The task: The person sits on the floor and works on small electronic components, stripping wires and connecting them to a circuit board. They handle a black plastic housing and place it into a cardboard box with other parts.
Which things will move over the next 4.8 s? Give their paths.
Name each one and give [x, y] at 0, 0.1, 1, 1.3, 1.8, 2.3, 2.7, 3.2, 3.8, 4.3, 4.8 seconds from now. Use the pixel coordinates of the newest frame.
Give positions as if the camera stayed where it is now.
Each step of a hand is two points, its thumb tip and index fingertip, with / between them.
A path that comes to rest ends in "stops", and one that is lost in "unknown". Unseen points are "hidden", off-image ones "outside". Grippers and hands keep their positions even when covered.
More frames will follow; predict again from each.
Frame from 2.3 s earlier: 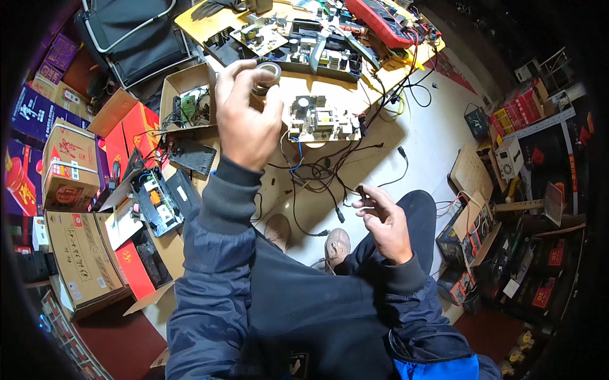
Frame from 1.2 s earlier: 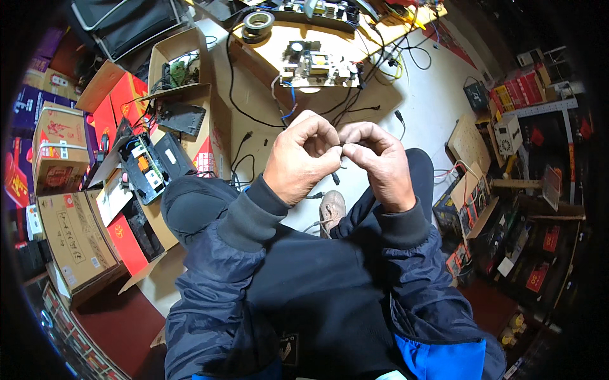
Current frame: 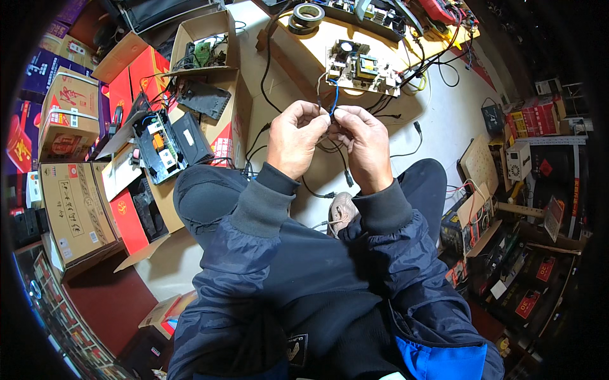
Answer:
left hand: [326, 117]/[324, 116] [327, 117]/[324, 116] [326, 115]/[326, 106] [326, 115]/[325, 105] [322, 113]/[322, 104] [325, 113]/[324, 108] [321, 112]/[322, 102] [320, 114]/[316, 105] [326, 112]/[329, 108] [327, 110]/[325, 104] [333, 111]/[333, 107]
right hand: [342, 113]/[335, 111] [342, 112]/[335, 110] [339, 103]/[330, 104] [345, 103]/[330, 100] [342, 111]/[333, 109] [336, 110]/[330, 111] [344, 109]/[331, 107] [336, 125]/[327, 101] [342, 115]/[335, 110] [341, 117]/[337, 115] [348, 118]/[343, 114]

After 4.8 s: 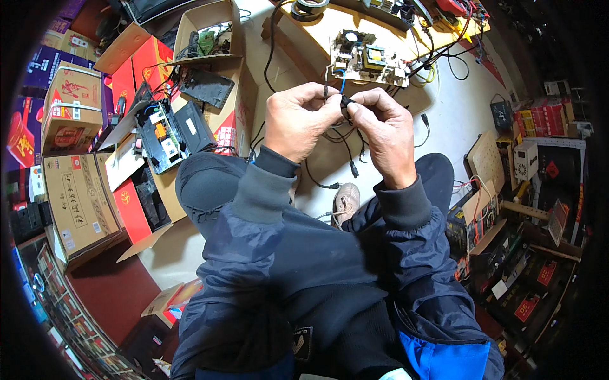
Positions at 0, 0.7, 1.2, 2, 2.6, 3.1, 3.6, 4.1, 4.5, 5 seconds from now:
strip of black tape: [345, 103] [344, 102] [342, 96] [341, 98] [340, 99] [338, 99] stops
left hand: [338, 100]/[338, 96] [338, 96]/[338, 95] [333, 99]/[337, 89] [331, 99]/[338, 96] [329, 100]/[337, 105] [330, 100]/[335, 101] [331, 100]/[334, 104] [330, 100]/[333, 95] [328, 97]/[332, 107] [325, 98]/[334, 108]
right hand: [353, 108]/[348, 103] [351, 109]/[348, 106] [352, 100]/[343, 95] [350, 104]/[338, 92] [345, 93]/[342, 95] [347, 96]/[340, 102] [343, 108]/[335, 88] [348, 108]/[338, 94] [344, 98]/[333, 94] [341, 94]/[333, 93]

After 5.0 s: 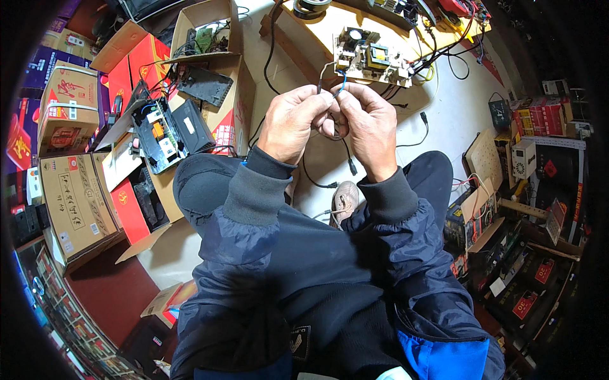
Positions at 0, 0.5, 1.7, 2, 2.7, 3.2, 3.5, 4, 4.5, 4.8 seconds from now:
left hand: [327, 97]/[336, 107] [327, 95]/[333, 103] [328, 110]/[328, 105] [326, 108]/[326, 105] [318, 94]/[325, 95] [333, 108]/[328, 99] [314, 90]/[321, 93] [291, 72]/[296, 65] [265, 70]/[251, 55] [240, 37]/[220, 23]
right hand: [343, 93]/[335, 92] [350, 97]/[337, 93] [342, 94]/[334, 98] [341, 92]/[333, 96] [334, 97]/[329, 98] [361, 123]/[357, 116] [387, 133]/[382, 129] [388, 150]/[384, 147] [370, 168]/[368, 170] [367, 169]/[365, 170]

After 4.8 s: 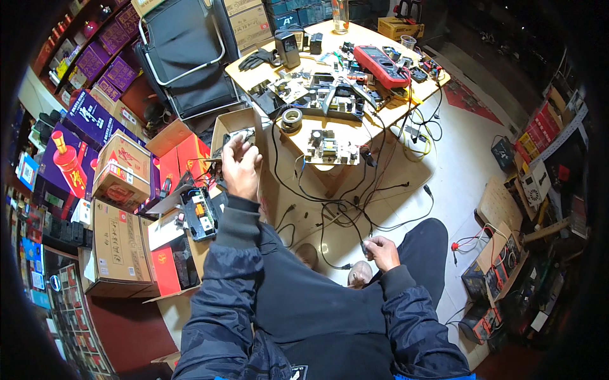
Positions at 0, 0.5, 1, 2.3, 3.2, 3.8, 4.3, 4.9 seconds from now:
small cream circuit board: [290, 88] [290, 88] [290, 89] [260, 75] stops
left hand: [252, 148]/[240, 137] [273, 156]/[267, 156] [283, 91]/[273, 84] [224, 126]/[220, 121] [237, 156]/[233, 147] [234, 173]/[231, 168] [236, 170]/[234, 165] [240, 168]/[238, 164]
right hand: [366, 242]/[365, 244] [364, 246]/[364, 249] [360, 253]/[361, 256] [336, 245]/[338, 248] [367, 177]/[342, 139] [336, 173]/[251, 135] [331, 168]/[225, 133] [286, 164]/[203, 142]

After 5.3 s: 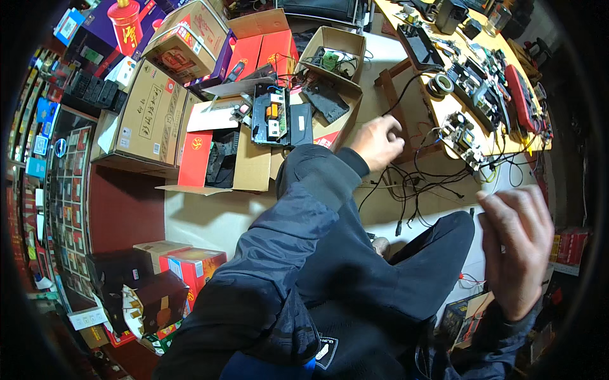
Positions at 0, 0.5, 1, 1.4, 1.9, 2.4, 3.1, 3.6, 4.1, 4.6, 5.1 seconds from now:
circuit board with yellow transformer and blue and brown wires: [462, 139] [462, 139] [462, 139] [462, 139] [462, 139] [462, 139] [462, 139] [462, 139] [461, 140] [478, 171] [453, 188]
black plastic housing half: [325, 101] [325, 101] [325, 101] [325, 101] [331, 113] [389, 108] [436, 183] [431, 174] [416, 167] [412, 185] [432, 194]
left hand: [400, 142]/[396, 132] [412, 193]/[410, 184] [353, 129]/[347, 123] [333, 131]/[325, 119] [332, 129]/[327, 129] [358, 157]/[358, 149] [394, 183]/[397, 156] [401, 178]/[417, 150] [387, 170]/[401, 146] [385, 180]/[397, 172] [419, 196]/[431, 193]
right hand: [483, 219]/[487, 200] [416, 206]/[416, 201] [388, 223]/[389, 221] [380, 222]/[378, 222] [379, 219]/[376, 220] [386, 214]/[382, 216] [437, 206]/[430, 188] [465, 190]/[474, 178] [468, 165]/[474, 153] [475, 194]/[484, 185] [445, 216]/[459, 206]

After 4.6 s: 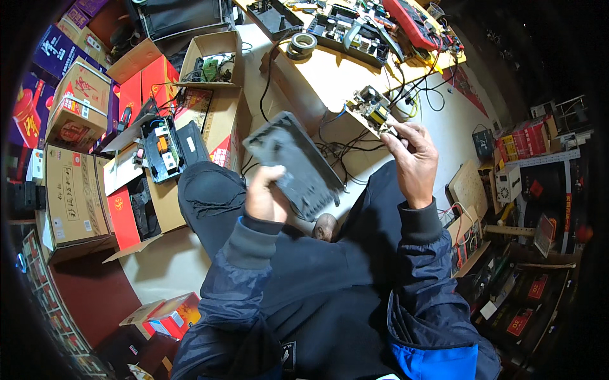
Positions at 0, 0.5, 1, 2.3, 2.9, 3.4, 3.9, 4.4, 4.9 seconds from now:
circuit board with yellow transformer and blue and brown wires: [376, 114] [350, 145] [335, 159] [357, 112] [345, 76] stops
black plastic housing half: [293, 165] [323, 163] [309, 146] [339, 181] [340, 178] [329, 165] [316, 171] [262, 155] [207, 112]
left hand: [276, 169]/[288, 153] [321, 168]/[336, 158] [313, 182]/[327, 161] [324, 192]/[325, 184] [310, 187]/[321, 175] [291, 174]/[303, 154] [289, 180]/[292, 175] [254, 160]/[260, 155] [209, 119]/[214, 118]
right hand: [386, 139]/[392, 126] [357, 177]/[368, 160] [341, 196]/[348, 179] [368, 146]/[376, 131] [360, 107]/[370, 86] [348, 180]/[335, 174] [334, 189]/[327, 174] [327, 184]/[318, 188] [320, 190]/[315, 194]

